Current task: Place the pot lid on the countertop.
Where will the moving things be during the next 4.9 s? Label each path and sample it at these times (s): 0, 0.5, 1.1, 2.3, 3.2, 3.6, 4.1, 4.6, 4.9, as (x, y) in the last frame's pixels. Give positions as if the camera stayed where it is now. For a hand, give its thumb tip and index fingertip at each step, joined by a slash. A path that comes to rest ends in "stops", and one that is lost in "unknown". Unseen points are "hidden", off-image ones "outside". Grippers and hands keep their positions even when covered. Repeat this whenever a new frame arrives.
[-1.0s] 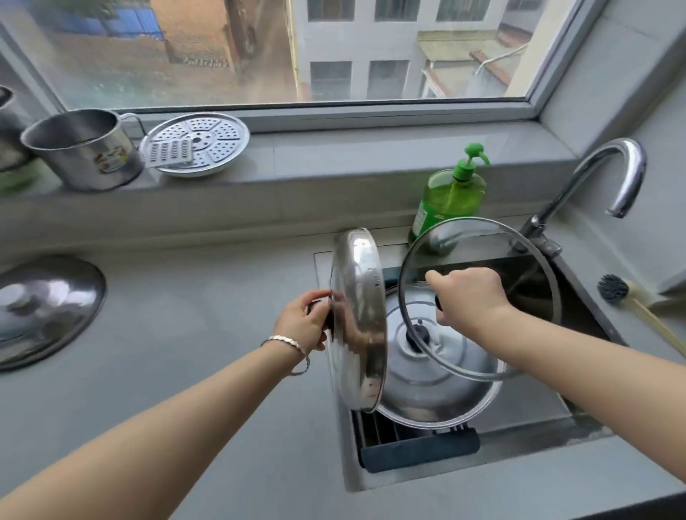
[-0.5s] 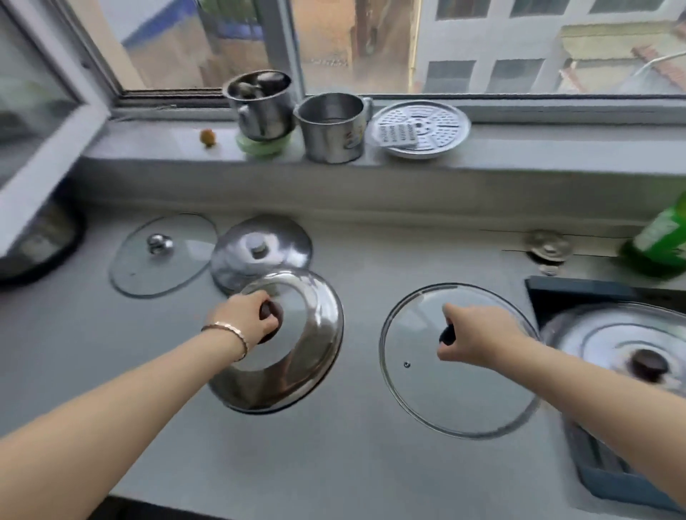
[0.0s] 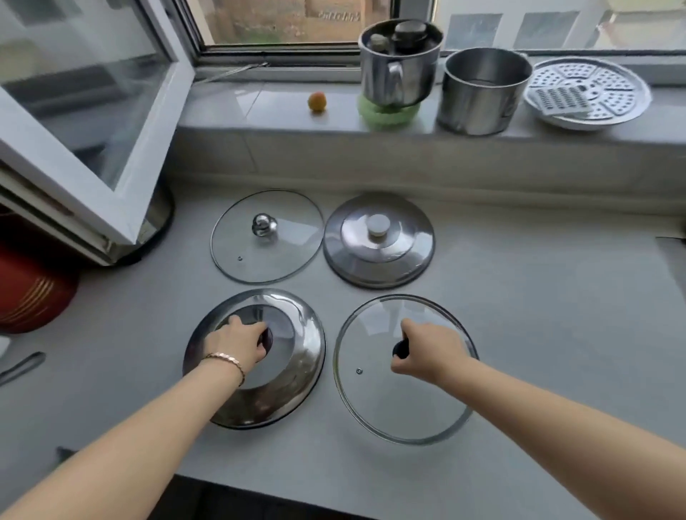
steel lid with glass center: (255, 357) (237, 348) (254, 349) stops
glass lid with black knob: (405, 368) (373, 358) stops
large steel lid with black knob: outside outside outside outside outside outside outside (528, 290) (330, 291)
glass lid with metal knob: hidden hidden hidden outside outside outside outside outside (615, 328)
left hand: (263, 336)/(267, 322) (243, 336)/(246, 319) (502, 320)/(496, 318) outside outside outside outside (545, 255)/(527, 241) (345, 274)/(336, 256)
right hand: (398, 353)/(410, 340) (360, 343)/(375, 335) (579, 361)/(576, 357) outside outside outside outside outside (587, 266)/(588, 287)

